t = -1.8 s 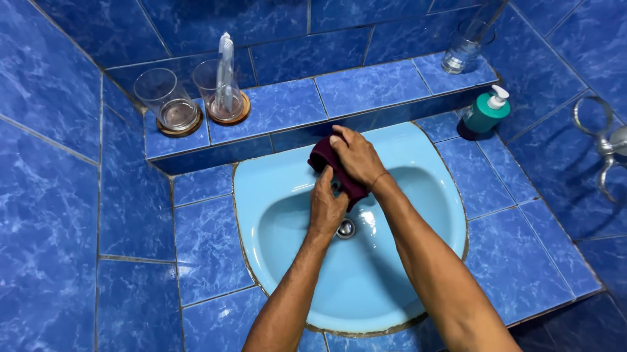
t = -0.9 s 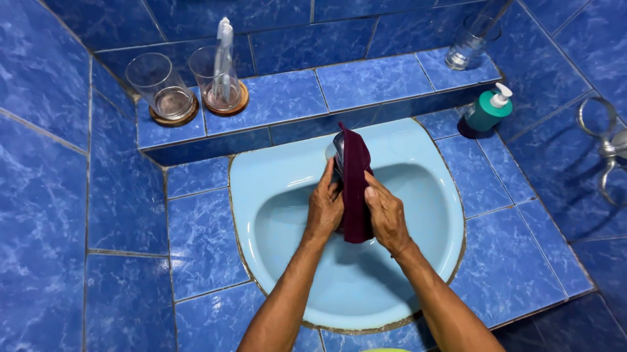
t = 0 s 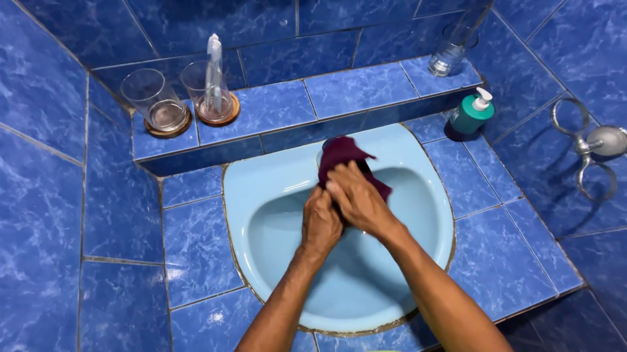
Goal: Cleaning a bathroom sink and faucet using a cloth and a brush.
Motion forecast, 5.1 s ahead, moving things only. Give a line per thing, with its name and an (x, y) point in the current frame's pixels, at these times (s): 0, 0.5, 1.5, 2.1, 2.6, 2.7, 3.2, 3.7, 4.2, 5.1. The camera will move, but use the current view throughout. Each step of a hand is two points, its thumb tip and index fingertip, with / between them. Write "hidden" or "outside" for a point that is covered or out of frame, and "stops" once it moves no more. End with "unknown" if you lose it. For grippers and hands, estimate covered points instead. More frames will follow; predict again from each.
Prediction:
maroon cloth: (345, 161) (352, 198) (357, 195) (353, 190) (358, 197) (355, 194) (353, 188) (354, 151) (357, 147) (339, 141)
left hand: (331, 198)/(335, 181) (328, 193)/(338, 180) (342, 177)/(353, 173) (341, 175)/(352, 172) (336, 177)/(354, 161) (333, 176)/(352, 157) (328, 190)/(348, 156) (334, 188)/(347, 157) (333, 189)/(348, 155) (340, 189)/(325, 154)
right hand: (333, 185)/(333, 173) (357, 206)/(353, 205) (360, 214)/(354, 199) (345, 207)/(348, 199) (369, 193)/(358, 199) (369, 182)/(351, 189) (367, 179)/(344, 177) (355, 150)/(339, 163) (354, 152)/(343, 148) (324, 146)/(325, 148)

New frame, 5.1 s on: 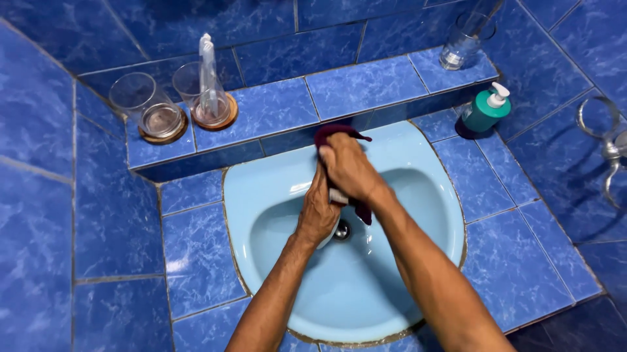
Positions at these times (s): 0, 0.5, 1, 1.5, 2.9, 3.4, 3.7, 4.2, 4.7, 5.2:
maroon cloth: (341, 137) (323, 144) (336, 142) (337, 178) (334, 160) (340, 157) (342, 158) (356, 163) (337, 167) (325, 305)
left hand: (343, 189)/(326, 151) (329, 192)/(332, 187) (307, 194)/(304, 178) (306, 196)/(305, 182) (320, 175)/(314, 160) (329, 167)/(325, 160) (320, 153)/(318, 150) (346, 144)/(342, 143) (317, 149)/(318, 151) (298, 217)/(296, 215)
right hand: (324, 143)/(326, 144) (317, 177)/(320, 156) (321, 173)/(319, 165) (314, 142)/(327, 145) (339, 193)/(321, 172) (345, 197)/(324, 172) (344, 196)/(327, 176) (346, 197)/(331, 178) (337, 201)/(326, 188) (332, 270)/(323, 252)

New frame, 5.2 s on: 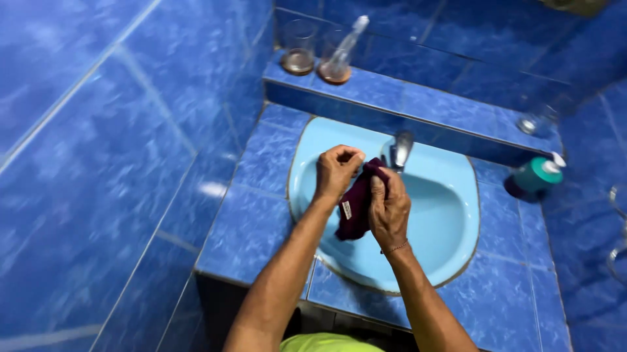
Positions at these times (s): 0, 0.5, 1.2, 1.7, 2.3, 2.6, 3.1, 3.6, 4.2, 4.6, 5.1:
maroon cloth: (360, 200) (302, 224) (263, 294) (261, 301) (265, 258) (302, 256) (432, 238) (354, 230) (345, 210) (373, 229) (376, 217)
blue and white scrub brush: (360, 200) (360, 200) (360, 200) (360, 200) (360, 200) (360, 200) (360, 200) (360, 200) (356, 204) (387, 231) (392, 204)
chrome faucet lever: (402, 149) (402, 149) (402, 149) (402, 149) (402, 149) (402, 149) (402, 149) (402, 149) (402, 149) (402, 149) (402, 134)
left hand: (362, 155)/(361, 156) (283, 197)/(286, 197) (203, 258)/(213, 250) (211, 264)/(216, 249) (243, 240)/(239, 232) (340, 238)/(319, 228) (439, 252)/(423, 236) (356, 225)/(352, 213) (339, 214)/(334, 206) (394, 258)/(395, 246) (388, 190)/(393, 186)
right hand: (379, 176)/(377, 167) (303, 223)/(302, 211) (220, 281)/(220, 265) (218, 283)/(219, 269) (270, 254)/(279, 249) (327, 261)/(321, 248) (424, 241)/(429, 236) (359, 220)/(355, 222) (357, 209)/(355, 201) (392, 245)/(381, 235) (391, 155)/(398, 138)

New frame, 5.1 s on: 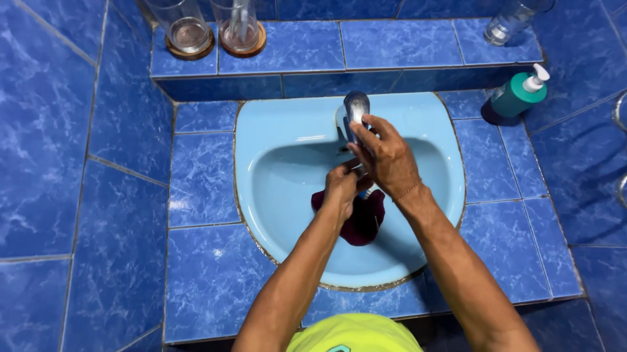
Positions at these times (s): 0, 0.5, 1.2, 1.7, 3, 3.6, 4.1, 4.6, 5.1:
left hand: (360, 169)/(365, 160) (364, 157)/(366, 151) (362, 159)/(365, 150) (336, 165)/(347, 159) (348, 157)/(361, 151) (349, 159)/(361, 151) (335, 166)/(346, 162) (322, 168)/(334, 175) (324, 170)/(337, 169)
right hand: (352, 146)/(354, 124) (358, 144)/(354, 120) (358, 139)/(355, 118) (371, 163)/(362, 164) (342, 139)/(352, 108) (342, 138)/(347, 114) (366, 166)/(356, 166) (365, 170)/(351, 168) (353, 166)/(343, 165)

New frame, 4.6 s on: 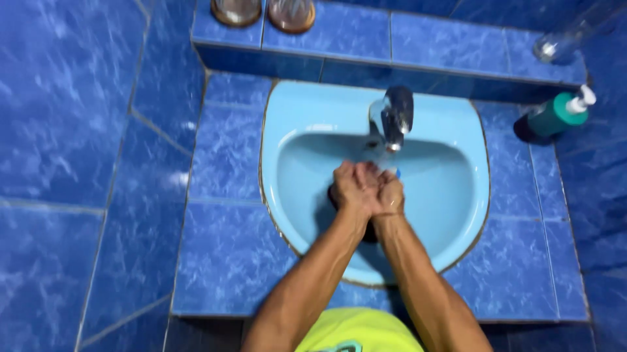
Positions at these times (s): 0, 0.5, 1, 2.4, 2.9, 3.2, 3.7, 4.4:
maroon cloth: (366, 227) (366, 227) (340, 229) (320, 194) stops
blue and white scrub brush: (394, 174) (394, 174) (394, 174) (450, 165) (443, 128) (438, 131) (442, 124) (442, 124)
left hand: (343, 161)/(354, 170) (344, 163)/(357, 164) (362, 239)/(354, 236) (378, 170)/(379, 171) (377, 177)/(375, 172) (376, 171)/(375, 155) (364, 166)/(357, 155) (385, 196)/(387, 197)
right hand: (385, 169)/(371, 164) (377, 164)/(366, 160) (384, 166)/(371, 163) (419, 160)/(423, 166) (442, 145)/(421, 144) (421, 157)/(396, 156) (390, 159)/(380, 159) (407, 188)/(408, 179)

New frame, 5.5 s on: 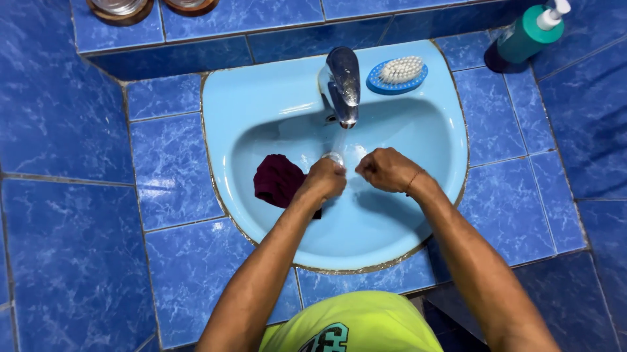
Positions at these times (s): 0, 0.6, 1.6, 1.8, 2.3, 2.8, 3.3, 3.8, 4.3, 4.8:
maroon cloth: (280, 183) (280, 183) (351, 153) (342, 170) (365, 199) (339, 183) (318, 174) (309, 167) (303, 171) (272, 137)
left hand: (345, 181)/(350, 176) (345, 142)/(350, 148) (348, 158)/(346, 148) (305, 160)/(296, 153) (365, 172)/(361, 174) (347, 209)/(342, 188) (319, 193)/(312, 181) (301, 172)/(297, 163) (293, 170)/(292, 157) (281, 169)/(277, 153)
right hand: (370, 174)/(359, 176) (341, 134)/(338, 98) (339, 182)/(347, 163) (364, 178)/(359, 161) (371, 228)/(361, 198) (358, 188)/(353, 171) (324, 169)/(301, 147) (317, 170)/(315, 159) (309, 193)/(311, 186) (287, 178)/(242, 160)

